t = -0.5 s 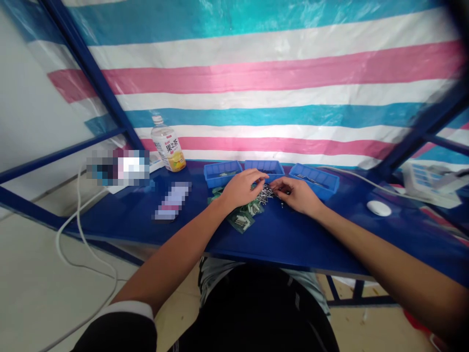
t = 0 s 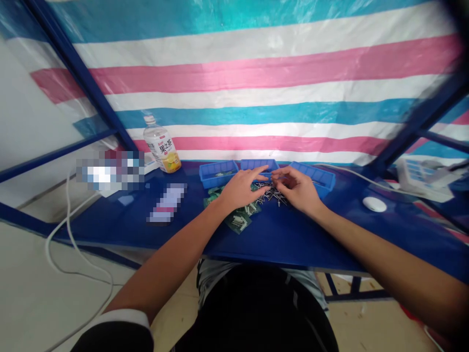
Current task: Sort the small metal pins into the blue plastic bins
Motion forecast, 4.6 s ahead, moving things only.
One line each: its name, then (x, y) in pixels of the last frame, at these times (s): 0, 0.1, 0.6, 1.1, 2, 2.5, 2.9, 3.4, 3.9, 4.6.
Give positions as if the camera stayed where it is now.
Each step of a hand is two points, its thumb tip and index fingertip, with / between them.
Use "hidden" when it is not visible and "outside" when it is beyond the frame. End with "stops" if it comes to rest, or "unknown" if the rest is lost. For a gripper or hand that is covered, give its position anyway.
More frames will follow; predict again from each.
blue plastic bin: (313, 178) (313, 178) (313, 178) (313, 178) (313, 178) (313, 178) (308, 176) (302, 173) stops
small metal pin: (272, 178) (271, 178) (270, 180) (267, 180) (268, 182) (284, 169) hidden hidden hidden hidden
left hand: (268, 188)/(271, 167) (267, 186)/(272, 171) (265, 181)/(272, 180) (265, 180)/(265, 179) (265, 184)/(268, 170) (261, 180)/(266, 170) (244, 174)/(247, 170) (240, 174)/(245, 173) (240, 171)/(245, 170) (252, 170)/(255, 170)
right hand: (276, 183)/(273, 176) (276, 183)/(273, 177) (276, 185)/(271, 181) (273, 185)/(270, 181) (268, 187)/(269, 187) (290, 176)/(286, 173) (291, 178)/(286, 176) (289, 175)/(281, 173) (266, 198)/(260, 185) (266, 208)/(252, 201)

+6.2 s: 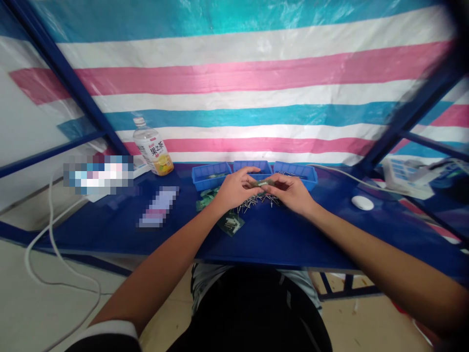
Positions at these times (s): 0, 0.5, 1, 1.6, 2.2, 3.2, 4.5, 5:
small green plastic packet: (260, 183) (265, 180) (254, 179) (260, 181) (253, 177) (241, 177) (260, 182) (260, 182)
left hand: (263, 191)/(261, 173) (262, 184)/(258, 175) (256, 180)/(257, 176) (262, 185)/(258, 174) (253, 178)/(250, 170) (241, 175)/(245, 168) (261, 192)/(257, 177) (253, 186)/(258, 186)
right hand: (264, 188)/(263, 187) (267, 181)/(272, 178) (264, 186)/(265, 180) (264, 187)/(267, 183) (266, 183)/(267, 177) (260, 194)/(257, 183) (263, 188)/(264, 185) (266, 188)/(263, 187)

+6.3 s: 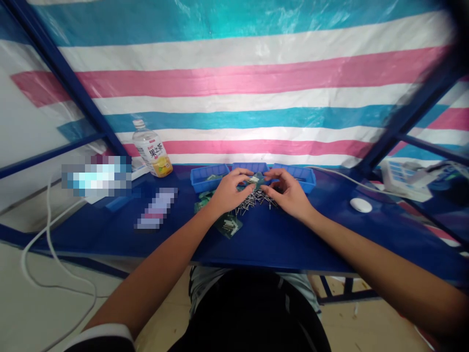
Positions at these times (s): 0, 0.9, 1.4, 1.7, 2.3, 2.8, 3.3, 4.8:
small green plastic packet: (254, 182) hidden hidden (214, 172) (212, 176) stops
left hand: (256, 185)/(256, 186) (225, 174)/(223, 180) (223, 175)/(222, 179) (211, 163)/(213, 166) (225, 172)/(224, 173) (252, 187)/(255, 187) (251, 184)/(254, 180) (253, 191)/(256, 182)
right hand: (264, 187)/(265, 178) (262, 193)/(260, 190) (262, 196)/(260, 194) (261, 196)/(259, 192) (256, 205)/(249, 194) (260, 200)/(253, 201) (265, 192)/(261, 182) (262, 192)/(260, 191)

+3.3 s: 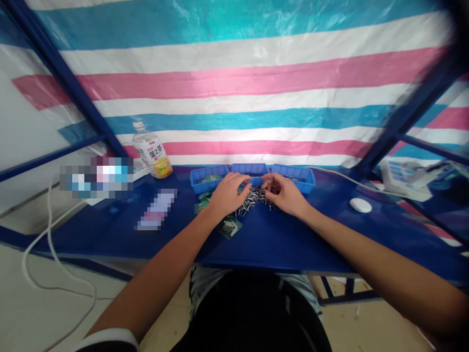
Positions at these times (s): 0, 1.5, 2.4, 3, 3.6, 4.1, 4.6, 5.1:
small metal pin: hidden (257, 188) (261, 187) (258, 189) (258, 189) (258, 187) (259, 183) (273, 169)
left hand: (251, 185)/(254, 181) (253, 192)/(256, 183) (256, 190)/(264, 185) (260, 194)/(257, 187) (257, 191)/(255, 184) (258, 190)/(257, 176) (257, 190)/(256, 174) (259, 198)/(258, 194)
right hand: (265, 192)/(261, 183) (262, 192)/(260, 191) (266, 193)/(263, 191) (263, 192)/(258, 191) (262, 191)/(261, 193) (259, 193)/(258, 194) (261, 189)/(260, 191) (271, 176)/(273, 180)

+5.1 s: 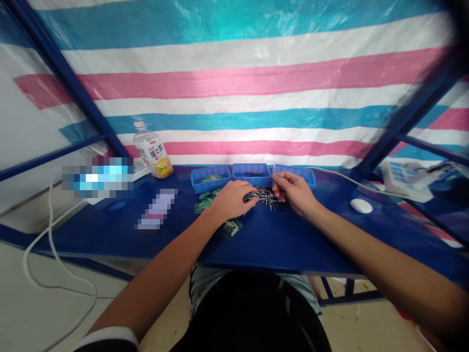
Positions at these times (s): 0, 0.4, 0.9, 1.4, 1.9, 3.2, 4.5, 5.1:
left hand: (259, 199)/(259, 194) (252, 196)/(255, 193) (253, 195)/(255, 194) (254, 195)/(255, 195) (254, 195)/(256, 193) (257, 194)/(260, 185) (262, 191)/(264, 190) (260, 191)/(266, 187)
right hand: (272, 176)/(274, 180) (281, 170)/(279, 180) (272, 190)/(278, 192) (271, 213)/(288, 197) (259, 207)/(267, 198) (266, 192)/(264, 192) (267, 198)/(263, 187) (265, 192)/(264, 192)

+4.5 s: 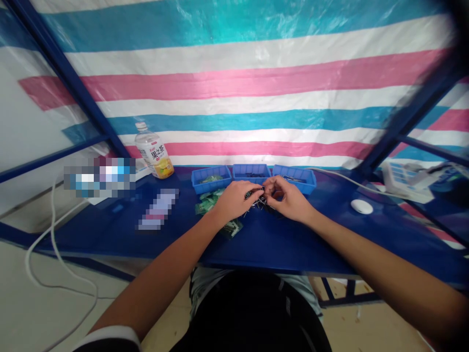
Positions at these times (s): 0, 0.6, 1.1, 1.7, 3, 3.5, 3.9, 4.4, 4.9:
small metal pin: (265, 189) (263, 187) (259, 189) (261, 188) (277, 180) (284, 167) hidden hidden hidden
left hand: (262, 192)/(265, 190) (260, 191)/(267, 187) (257, 189)/(260, 186) (254, 191)/(261, 182) (258, 198)/(259, 193) (257, 200)/(259, 196) stops
right hand: (268, 199)/(263, 188) (265, 192)/(264, 192) (263, 195)/(260, 192) (264, 191)/(263, 189) (278, 185)/(276, 183) (287, 173)/(284, 170) (272, 180)/(264, 178) (260, 192)/(253, 191) (261, 191)/(254, 194)

